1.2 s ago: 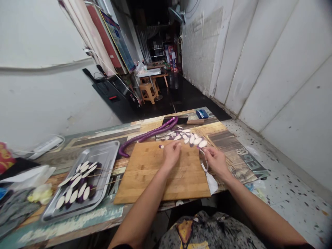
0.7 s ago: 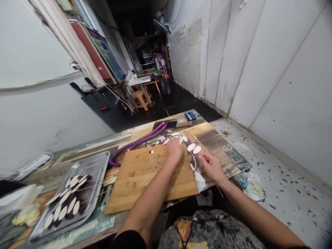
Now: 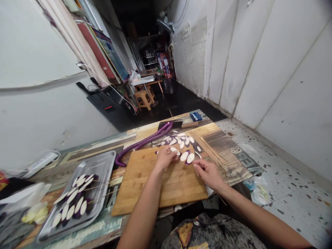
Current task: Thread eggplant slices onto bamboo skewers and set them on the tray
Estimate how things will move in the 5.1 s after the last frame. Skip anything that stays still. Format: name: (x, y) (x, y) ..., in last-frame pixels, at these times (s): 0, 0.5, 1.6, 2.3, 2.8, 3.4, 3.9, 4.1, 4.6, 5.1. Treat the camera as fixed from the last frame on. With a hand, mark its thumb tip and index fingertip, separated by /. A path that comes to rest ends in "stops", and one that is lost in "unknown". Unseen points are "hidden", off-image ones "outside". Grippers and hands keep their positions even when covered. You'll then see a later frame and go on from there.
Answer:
bamboo skewer with eggplant slices: (191, 160) (186, 164) (186, 162) (184, 156) (201, 153) (205, 158) (193, 161) (193, 162) (193, 163) (195, 160)
long oval eggplant slice: (174, 150) (170, 151) (174, 148) (176, 148) (192, 145) (195, 148) (183, 153) (181, 156) (182, 156) (183, 152)
oval eggplant slice: hidden hidden hidden hidden hidden (182, 146) (175, 151) (174, 150) (174, 148) hidden
left hand: (178, 151)/(175, 149) (171, 148)/(172, 146) (174, 147)/(172, 148) (176, 146)/(176, 147) (174, 150)/(174, 146) (183, 148)/(180, 146) (177, 150)/(177, 149) (176, 149)/(173, 143) (176, 148)/(171, 140) (174, 148)/(175, 145)
right hand: (194, 165)/(190, 167) (189, 168)/(186, 170) (188, 166)/(185, 168) (187, 160)/(183, 161) (202, 157)/(201, 160) (207, 161)/(205, 164) (197, 166)/(195, 168) (196, 167)/(193, 169) (196, 167)/(194, 170) (197, 164)/(196, 166)

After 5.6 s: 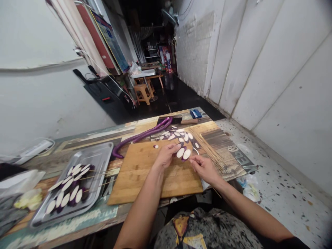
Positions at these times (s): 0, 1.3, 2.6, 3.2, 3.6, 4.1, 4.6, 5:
long oval eggplant slice: (178, 146) (173, 142) (172, 143) (172, 141) (174, 140) (175, 140) (177, 140) (172, 139)
left hand: (182, 146)/(181, 149) (171, 142)/(168, 140) (171, 141)/(173, 141) (171, 142)/(173, 141) (171, 142)/(172, 142) (174, 142)/(173, 142) (175, 142)/(175, 142) (170, 142)/(171, 141)

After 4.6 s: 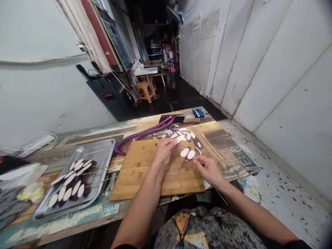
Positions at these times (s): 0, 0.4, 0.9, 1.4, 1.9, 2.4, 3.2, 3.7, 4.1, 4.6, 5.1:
right hand: (194, 161)/(189, 163) (194, 163)/(190, 166) (192, 161)/(187, 163) (192, 161)/(187, 162) (192, 160)/(188, 162) (193, 160)/(189, 162) (193, 161)/(190, 164) (193, 161)/(188, 160) (193, 161)/(188, 161) (194, 161)/(189, 160) (192, 155)/(188, 155)

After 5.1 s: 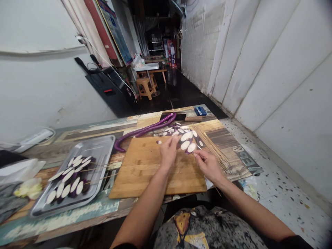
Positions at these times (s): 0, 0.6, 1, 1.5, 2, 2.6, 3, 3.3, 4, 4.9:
bamboo skewer with eggplant slices: (191, 149) (199, 153) (197, 158) (196, 159) (194, 160) (192, 158) (193, 158) (192, 158) (192, 157) (185, 148)
long oval eggplant slice: (185, 137) (194, 141) (190, 145) (190, 145) (186, 146) (186, 145) (186, 145) (185, 145) (186, 144) (180, 135)
oval eggplant slice: hidden (177, 145) (182, 142) (178, 139) (175, 140) (175, 140) (176, 139) (176, 140) (178, 141) (174, 135)
left hand: (177, 137)/(178, 134) (180, 146)/(179, 145) (181, 142)/(181, 137) (177, 140)/(177, 135) (176, 139)/(175, 139) (176, 139)/(177, 138) (177, 138)/(176, 138) (176, 139)/(176, 139) (179, 140)/(178, 140) (182, 141)/(183, 140)
right hand: (195, 155)/(190, 154) (202, 158)/(199, 161) (200, 164)/(195, 165) (200, 164)/(196, 166) (198, 165)/(193, 166) (196, 163)/(192, 165) (196, 162)/(192, 165) (196, 162)/(191, 165) (195, 162)/(191, 164) (190, 157)/(187, 162)

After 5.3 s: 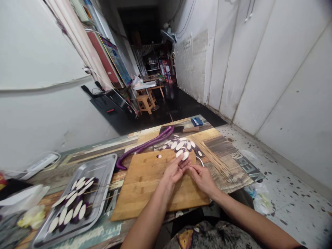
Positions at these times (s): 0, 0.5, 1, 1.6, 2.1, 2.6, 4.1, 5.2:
bamboo skewer with eggplant slices: (185, 157) (187, 159) (187, 162) (185, 163) (184, 164) (186, 162) (199, 154) (193, 156)
long oval eggplant slice: (179, 145) (182, 145) (180, 148) (177, 150) (178, 153) (180, 151) (197, 144) (191, 145)
oval eggplant slice: (174, 145) (175, 144) (173, 147) (171, 149) (171, 150) (174, 150) (193, 140) (186, 141)
left hand: (183, 155)/(185, 154) (184, 153)/(186, 154) (180, 152)/(183, 153) (176, 149)/(178, 150) (170, 148)/(172, 149) (175, 149)/(176, 150) (160, 154)/(157, 153) (185, 152)/(185, 153)
right hand: (190, 168)/(185, 168) (190, 167)/(186, 169) (190, 169)/(186, 172) (189, 170)/(186, 173) (189, 171)/(186, 173) (190, 170)/(186, 174) (201, 163)/(197, 163) (195, 164)/(192, 166)

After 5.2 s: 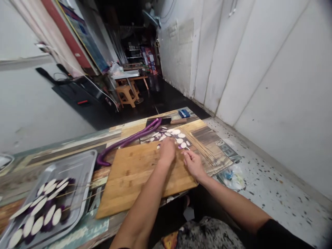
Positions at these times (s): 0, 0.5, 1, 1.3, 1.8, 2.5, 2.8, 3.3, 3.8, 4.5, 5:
bamboo skewer with eggplant slices: (182, 146) (178, 149) (174, 153) stops
long oval eggplant slice: (181, 136) (175, 139) (168, 144) stops
oval eggplant slice: (175, 132) (168, 137) (161, 145) stops
left hand: (174, 144)/(175, 144) (161, 141)/(159, 137) (156, 138)/(156, 136) stops
right hand: (184, 153)/(181, 155) (181, 157)/(177, 158) (180, 160)/(174, 161) stops

